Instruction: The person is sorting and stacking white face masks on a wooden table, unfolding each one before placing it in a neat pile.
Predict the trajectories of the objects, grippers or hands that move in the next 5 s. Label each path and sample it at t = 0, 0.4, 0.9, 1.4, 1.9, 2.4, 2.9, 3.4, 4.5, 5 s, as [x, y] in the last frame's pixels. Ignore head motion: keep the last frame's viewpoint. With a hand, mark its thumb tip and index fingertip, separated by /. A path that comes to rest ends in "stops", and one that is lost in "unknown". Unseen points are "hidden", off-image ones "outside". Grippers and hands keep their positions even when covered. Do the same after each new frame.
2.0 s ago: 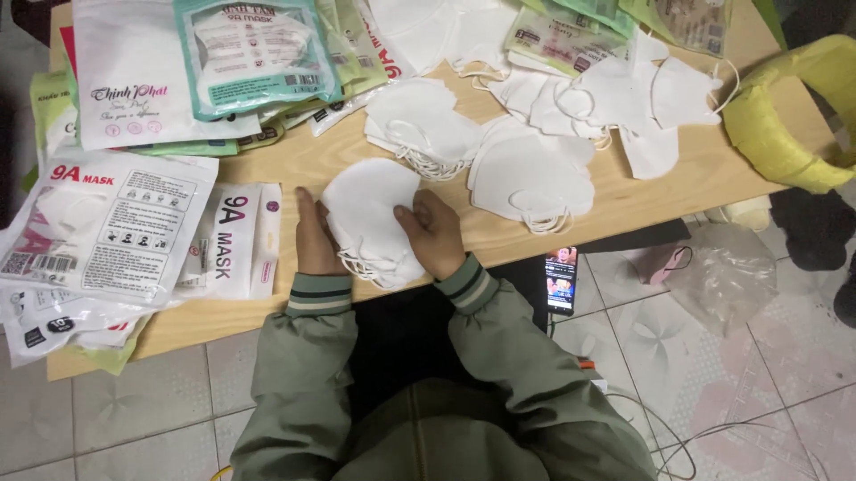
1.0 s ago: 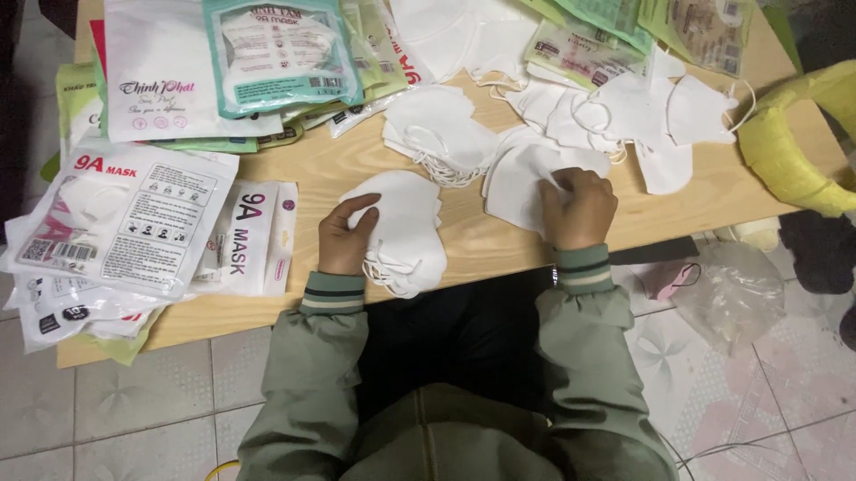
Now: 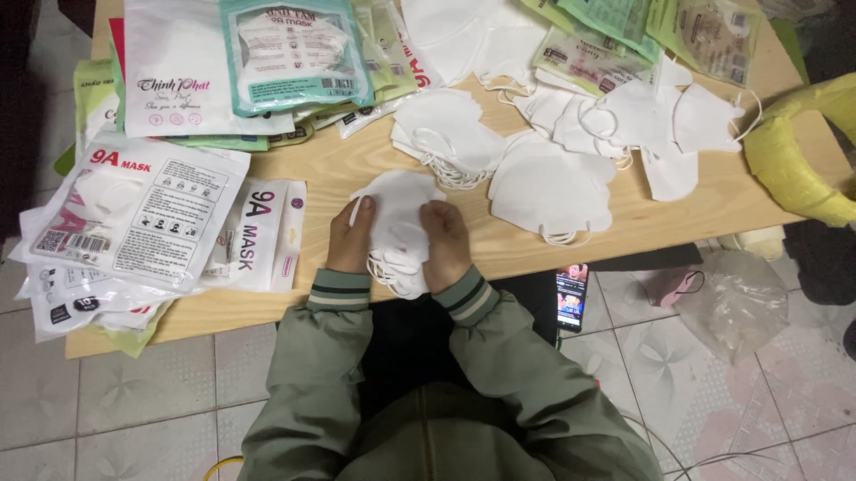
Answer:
stack of white masks: [399, 240] [402, 241] [402, 241] [402, 241] [410, 240] [412, 237] [412, 237] [410, 240] [425, 240] [425, 240]
white folded mask: [551, 187] [551, 187] [547, 178] [430, 211] [411, 220] [415, 220] [415, 220] hidden hidden hidden
white folded mask: hidden hidden hidden [546, 176] [546, 176] [546, 176] [537, 172] [409, 216] [434, 219] [434, 219]
left hand: [367, 201]/[377, 200] [374, 206]/[375, 206] [382, 207]/[362, 176] [366, 195]/[382, 197] [371, 205]/[370, 199] [378, 206]/[364, 175] [382, 210]/[386, 198] [362, 199]/[382, 198] [391, 210]/[389, 205] [397, 216]/[397, 196]
right hand: [431, 207]/[431, 204] [505, 187]/[511, 173] [548, 198]/[568, 185] [453, 209]/[471, 189] [423, 225]/[438, 201] [545, 195]/[579, 168] [545, 182]/[569, 162] [422, 216]/[439, 198] [542, 187]/[571, 158] [551, 188]/[566, 177]

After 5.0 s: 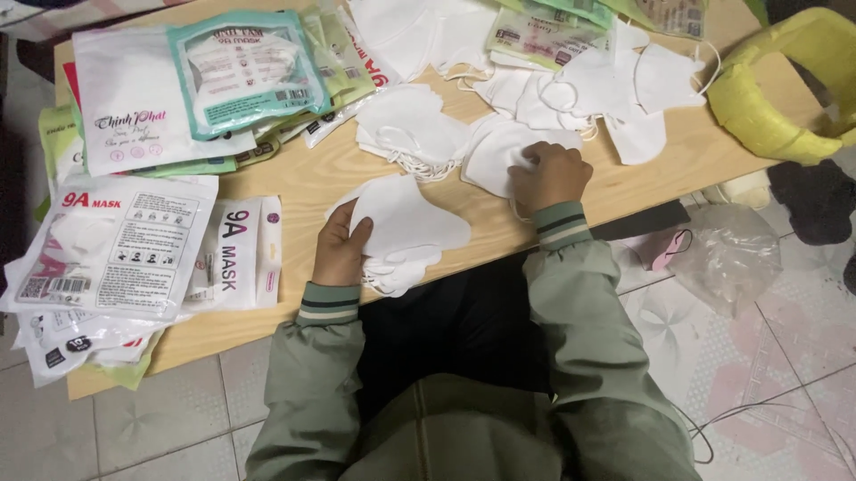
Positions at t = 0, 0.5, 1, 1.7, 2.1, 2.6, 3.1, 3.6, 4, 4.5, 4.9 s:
stack of white masks: [399, 238] [391, 245] [383, 249] [392, 247] stops
white folded mask: [515, 159] [398, 220] [391, 230] [404, 237] [405, 234] hidden hidden hidden hidden hidden hidden
white folded mask: hidden [520, 164] [520, 164] [520, 164] [518, 162] [430, 205] [405, 242] [404, 244] hidden hidden hidden
white folded mask: hidden hidden hidden hidden hidden [522, 161] [522, 161] [520, 156] [432, 192] [394, 236] [403, 240]
left hand: [365, 220]/[363, 201] [356, 229]/[360, 211] [370, 228]/[372, 224] [365, 228]/[366, 223] [371, 233]/[363, 214] [362, 226]/[374, 219] [370, 232]/[357, 204] [370, 233]/[370, 217] [362, 230]/[373, 225] [351, 228]/[369, 226] [369, 238]/[358, 203]
right hand: [515, 170]/[528, 157] [418, 225]/[422, 203] [413, 231]/[415, 210] [513, 184]/[543, 159] [518, 184]/[528, 175] [460, 204]/[457, 206] [466, 201]/[464, 194] [509, 176]/[506, 168] [439, 222]/[437, 219] [406, 252]/[396, 249] [461, 222]/[451, 222]

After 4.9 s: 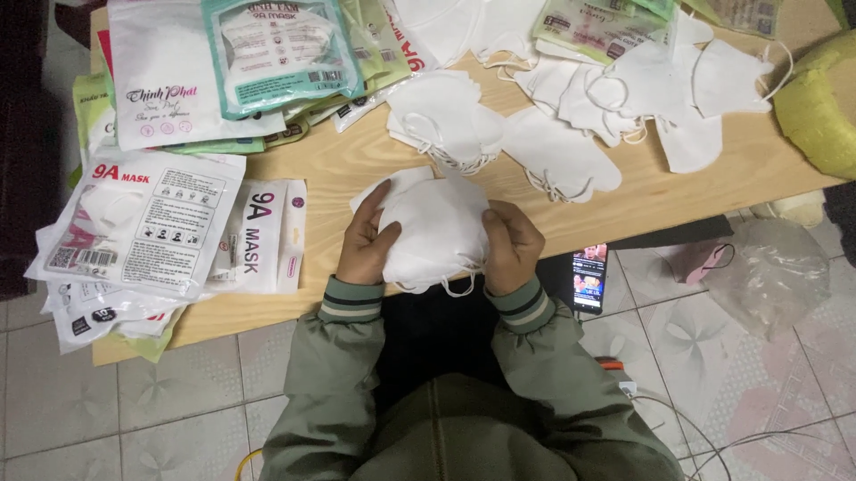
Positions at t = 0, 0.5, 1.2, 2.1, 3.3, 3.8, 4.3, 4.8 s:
white folded mask: [560, 155] [560, 155] [559, 148] [430, 225] hidden hidden hidden hidden
white folded mask: hidden hidden hidden [567, 156] [424, 225] [432, 227] [425, 223] [418, 220]
white folded mask: hidden hidden hidden hidden [562, 158] [553, 156] [463, 198] [425, 218]
left hand: [397, 222]/[389, 185] [396, 222]/[399, 208] [399, 225]/[402, 211] [397, 221]/[392, 198] [387, 220]/[393, 214] [388, 221]/[390, 202] [371, 212]/[383, 208] [376, 210]/[376, 200]
right hand: [496, 213]/[485, 212] [427, 255]/[424, 252] [544, 171]/[545, 169] [487, 233]/[479, 230] [449, 266]/[442, 258] [537, 187]/[546, 161] [463, 234]/[462, 213] [412, 279]/[423, 236]

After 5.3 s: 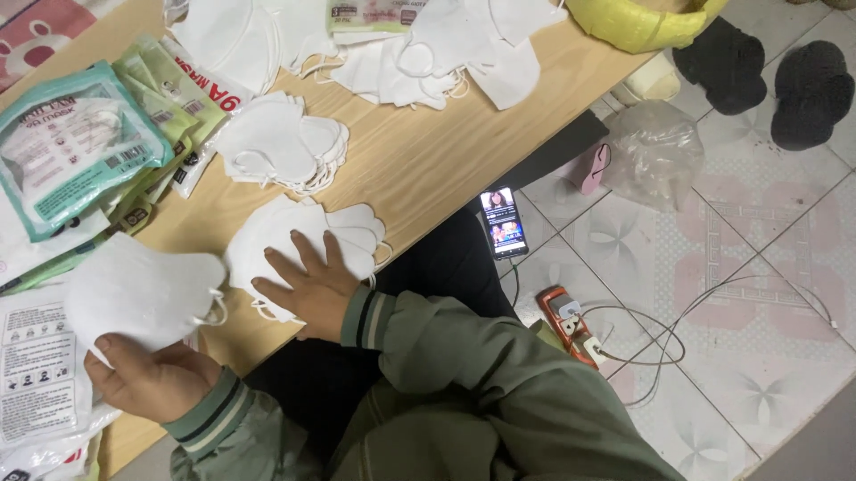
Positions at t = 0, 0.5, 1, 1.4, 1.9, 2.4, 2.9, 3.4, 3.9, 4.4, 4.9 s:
stack of white masks: [302, 250] [312, 220] [325, 165] [329, 173] stops
pile of white masks with bunched loops: [282, 143] [282, 143] [295, 80] stops
white folded mask: hidden hidden hidden hidden hidden hidden hidden [342, 171] [342, 171] [343, 168] [282, 255]
white folded mask: [297, 244] [308, 219] [322, 165] [322, 167] [323, 167] [319, 169] [299, 182] [288, 270] [290, 271] [296, 271] hidden
white folded mask: [140, 294] [192, 282] [271, 270] [286, 274] [286, 276] [286, 277] [293, 275] hidden hidden hidden hidden
left hand: [101, 343]/[95, 318] [138, 327]/[138, 309] [219, 281]/[205, 267] [234, 278]/[232, 268] [235, 278]/[230, 268] [236, 277]/[220, 260] [241, 283]/[236, 262] [223, 277]/[237, 266] [256, 277]/[227, 258] [256, 278]/[246, 261] [224, 282]/[239, 261]
right hand: [303, 334]/[260, 279] [312, 263]/[269, 234] [314, 211]/[284, 171] [317, 190]/[302, 172] [321, 174]/[350, 124] [321, 173]/[324, 131] [321, 185]/[320, 174] [306, 251]/[301, 243] [306, 247]/[304, 241] [345, 204]/[344, 195] [289, 287]/[277, 275]

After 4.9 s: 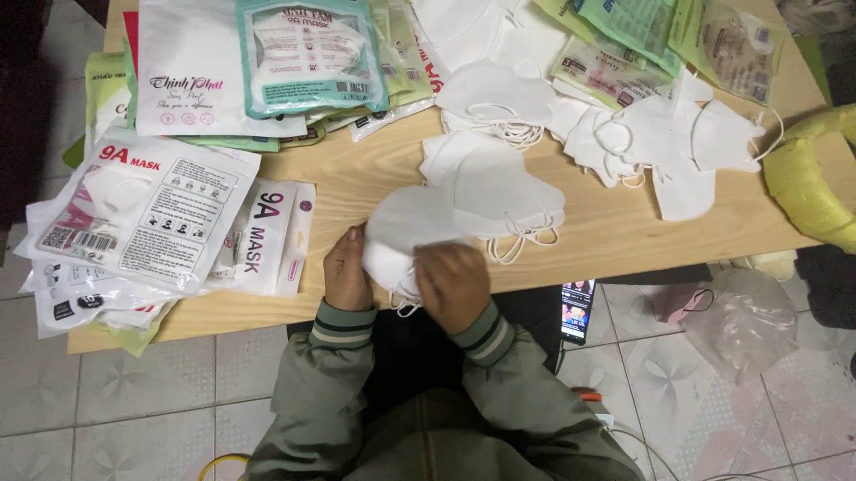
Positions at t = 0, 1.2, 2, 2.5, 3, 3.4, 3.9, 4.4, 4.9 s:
white folded mask: hidden hidden hidden hidden [484, 197] [492, 193] [447, 207] [399, 244] [412, 247]
white folded mask: [506, 194] [506, 194] [499, 189] [463, 199] [394, 244] [403, 249] hidden hidden hidden
white folded mask: [415, 234] [404, 252] [404, 252] [404, 252] hidden hidden hidden hidden hidden
left hand: [352, 230]/[369, 219] [373, 239]/[374, 222] [372, 240]/[373, 223] [370, 233]/[375, 222] [374, 240]/[368, 220] [375, 242]/[363, 213] [373, 237]/[379, 230] [372, 239]/[349, 210] [377, 240]/[374, 223]
right hand: [418, 266]/[413, 251] [490, 216]/[491, 207] [493, 224]/[490, 213] [455, 244]/[452, 237] [414, 262]/[412, 256] [489, 225]/[492, 205] [442, 250]/[435, 237] [428, 258]/[426, 246] [470, 226]/[471, 220]

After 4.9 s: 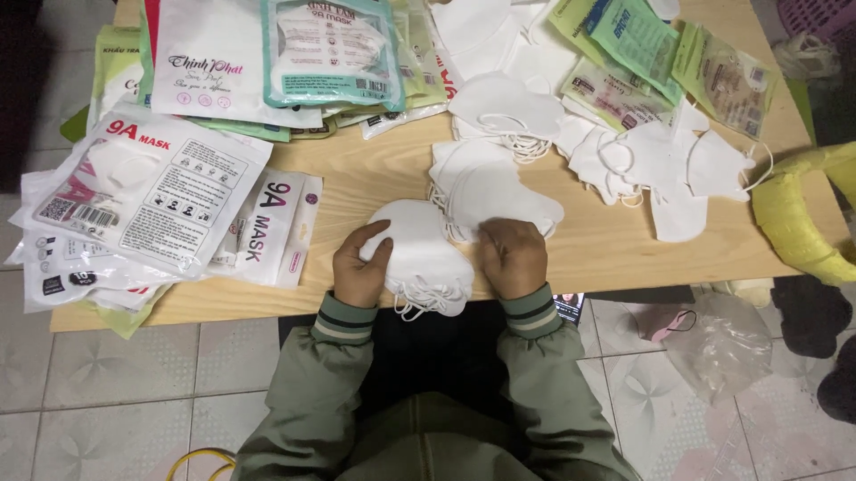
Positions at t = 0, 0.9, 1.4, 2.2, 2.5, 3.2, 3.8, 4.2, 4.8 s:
white folded mask: hidden hidden hidden [518, 206] [518, 206] [516, 200] [438, 240] [417, 241] [428, 246]
white folded mask: [500, 200] [511, 201] [505, 205] [443, 224] [422, 237] [424, 245] hidden hidden hidden
left hand: [388, 238]/[386, 221] [393, 239]/[391, 222] [391, 240]/[390, 221] [351, 227]/[391, 223] [385, 234]/[381, 221] [392, 237]/[391, 221] [376, 231]/[384, 225] [384, 235]/[384, 214] [385, 234]/[392, 219]
right hand: [482, 232]/[482, 226] [492, 228]/[491, 213] [492, 228]/[499, 205] [445, 250]/[442, 232] [413, 258]/[410, 240] [484, 222]/[483, 206] [405, 260]/[398, 245] [432, 252]/[425, 234] [484, 210]/[485, 197]

